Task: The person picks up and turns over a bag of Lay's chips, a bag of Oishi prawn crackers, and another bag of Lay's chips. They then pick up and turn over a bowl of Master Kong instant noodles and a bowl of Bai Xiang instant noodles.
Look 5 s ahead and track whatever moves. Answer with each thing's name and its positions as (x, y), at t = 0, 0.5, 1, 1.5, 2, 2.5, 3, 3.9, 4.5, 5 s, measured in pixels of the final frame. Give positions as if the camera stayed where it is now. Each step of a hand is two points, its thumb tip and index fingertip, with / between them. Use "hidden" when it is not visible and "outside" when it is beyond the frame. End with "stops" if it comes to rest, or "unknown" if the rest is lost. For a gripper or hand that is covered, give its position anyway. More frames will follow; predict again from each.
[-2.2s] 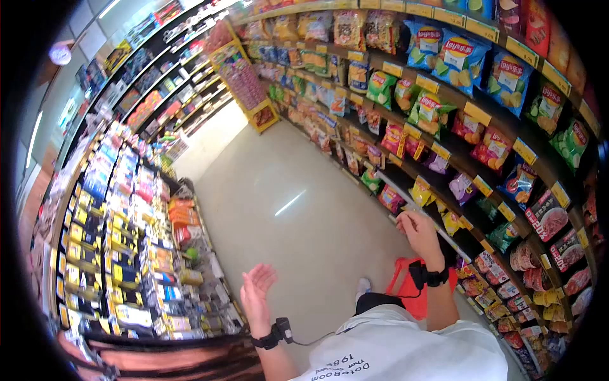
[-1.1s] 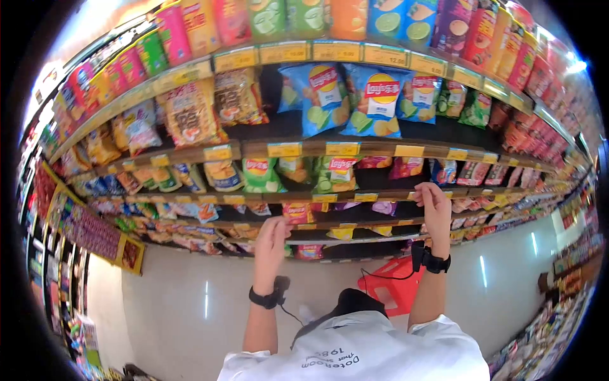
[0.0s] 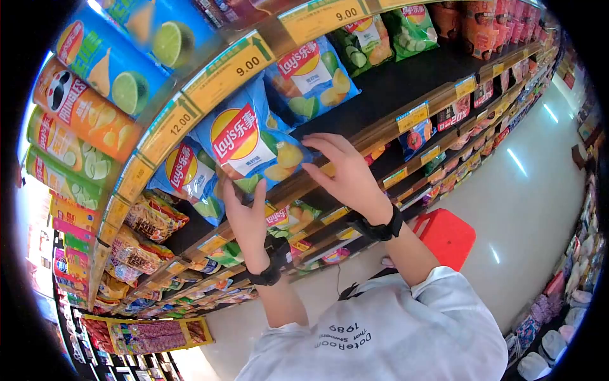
blue Lay's lime chips bag: (245, 140) (258, 125) (390, 108) (514, 167) (529, 219) (516, 242) (468, 254) (449, 249) (430, 210) (430, 185)
left hand: (262, 181)/(235, 169) (274, 172)/(242, 159) (378, 161)/(356, 130) (484, 188)/(487, 159) (503, 228)/(510, 206) (492, 245)/(500, 228) (452, 255)/(455, 246) (436, 264)/(431, 257) (417, 239)/(411, 223) (410, 232)/(398, 206)
right hand: (310, 165)/(309, 142) (326, 164)/(324, 138) (431, 170)/(438, 147) (507, 215)/(517, 198) (512, 257)/(524, 244) (497, 271)/(507, 262) (463, 272)/(466, 267) (444, 264)/(448, 260) (441, 238)/(441, 227) (451, 232)/(449, 209)

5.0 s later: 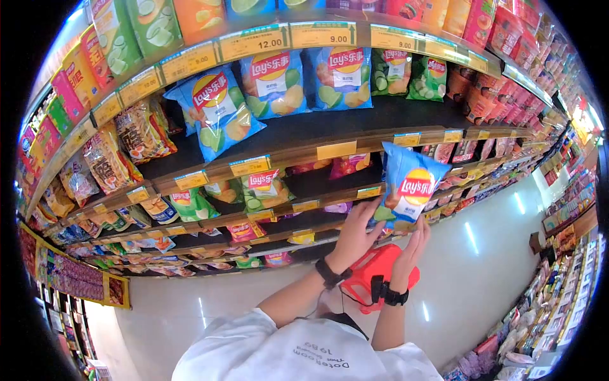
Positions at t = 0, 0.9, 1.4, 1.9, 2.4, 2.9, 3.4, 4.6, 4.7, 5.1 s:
blue Lay's lime chips bag: (409, 189) (282, 94) (275, 102) (347, 125) (489, 269) (522, 363) (534, 353) (577, 230) (576, 221) (569, 204)
left hand: (383, 224)/(379, 198) (266, 131)/(250, 115) (260, 135)/(248, 113) (311, 179)/(309, 147) (433, 296)/(449, 265) (493, 373)/(510, 356) (516, 358)/(527, 348) (572, 238)/(574, 229) (571, 231)/(573, 222) (566, 210)/(568, 202)
right hand: (418, 232)/(418, 215) (306, 126)/(303, 104) (303, 126)/(313, 109) (352, 180)/(375, 169) (461, 322)/(482, 320) outside (515, 372)/(519, 373) (574, 245)/(576, 243) (574, 237)/(575, 235) (566, 215)/(568, 216)

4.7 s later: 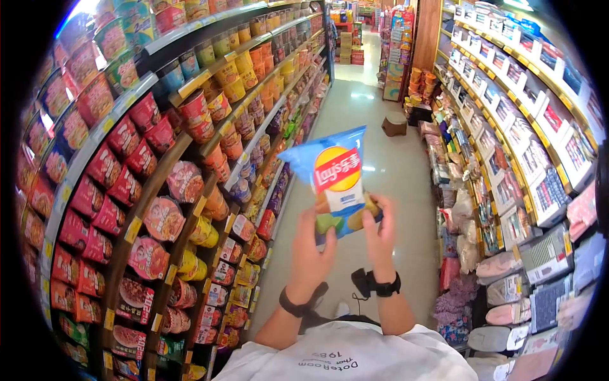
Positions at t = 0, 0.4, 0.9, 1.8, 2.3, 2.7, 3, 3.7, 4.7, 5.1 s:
blue Lay's lime chips bag: (334, 179) (328, 154) (349, 121) (466, 100) (508, 142) (473, 162) (418, 233) (417, 286) outside outside
left hand: (334, 231)/(319, 207) (323, 150)/(315, 132) (334, 93)/(329, 85) (427, 65)/(431, 56) (459, 75)/(462, 73) (477, 77)/(479, 75) (486, 99)/(489, 99) (460, 178)/(467, 201) outside outside
right hand: (365, 213)/(370, 197) (337, 149)/(350, 136) (340, 96)/(352, 89) (436, 72)/(449, 74) (476, 113)/(486, 126) (444, 99)/(451, 113) (436, 116)/(440, 124) (436, 186)/(431, 197) outside outside

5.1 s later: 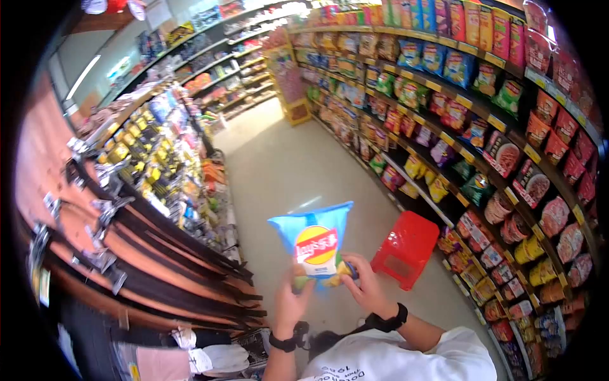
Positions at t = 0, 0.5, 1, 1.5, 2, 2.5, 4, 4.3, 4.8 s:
blue Lay's lime chips bag: (315, 245) (348, 157) (382, 114) (424, 64) (432, 61) stops
left hand: (312, 285)/(298, 269) (335, 183)/(329, 168) (365, 126)/(364, 113) (411, 73)/(409, 61) (418, 68)/(416, 58) (335, 152)/(333, 158) (364, 62)/(366, 63) (374, 27)/(376, 29) (372, 41)/(377, 42)
right hand: (344, 281)/(345, 261) (355, 183)/(363, 171) (383, 131)/(390, 127) (424, 75)/(429, 73) (433, 70)/(437, 67) (397, 183)/(399, 191) (494, 190)/(491, 191) (500, 96)/(504, 100) (416, 47)/(418, 48)

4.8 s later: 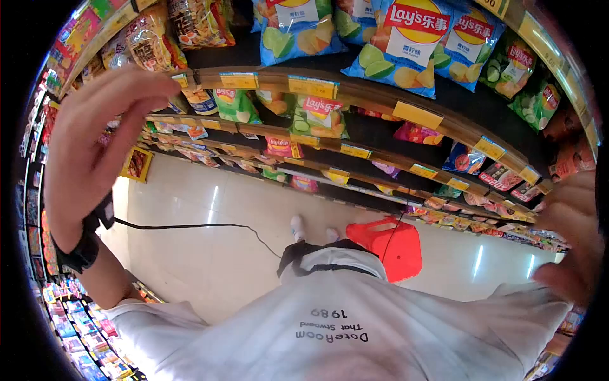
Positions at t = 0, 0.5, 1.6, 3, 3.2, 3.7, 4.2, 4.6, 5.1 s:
yellow-orange Oishi prawn crackers bag: (155, 43) (155, 43) (155, 43) (157, 90) (189, 110) (328, 304) (397, 375) (463, 378) outside
left hand: (137, 107)/(159, 89) (101, 175)/(109, 161) (132, 137)/(132, 130) (147, 126)/(154, 97) (173, 141)/(182, 106) (280, 267)/(326, 220) (362, 341)/(414, 325) (437, 364)/(478, 342) outside
right hand: (564, 247)/(557, 222) (323, 172)/(314, 154) (160, 76)/(156, 76) (147, 137)/(161, 128) (175, 166)/(198, 162) (274, 337)/(308, 361) outside outside outside

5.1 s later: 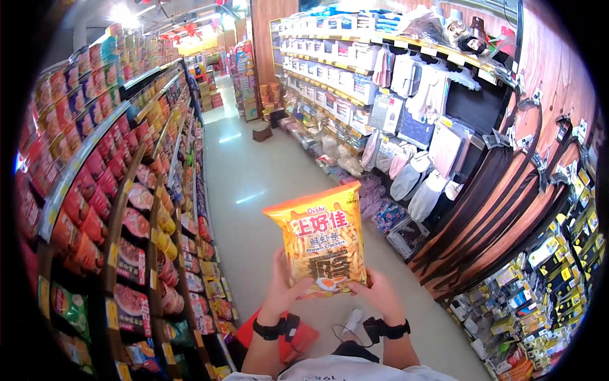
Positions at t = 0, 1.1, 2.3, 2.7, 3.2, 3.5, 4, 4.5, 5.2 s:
yellow-orange Oishi prawn crackers bag: (321, 242) (512, 187) hidden hidden hidden hidden hidden hidden hidden
left hand: (313, 280)/(288, 243) (482, 198)/(486, 194) outside unknown
right hand: (348, 283)/(350, 268) (499, 215)/(506, 216) outside outside unknown

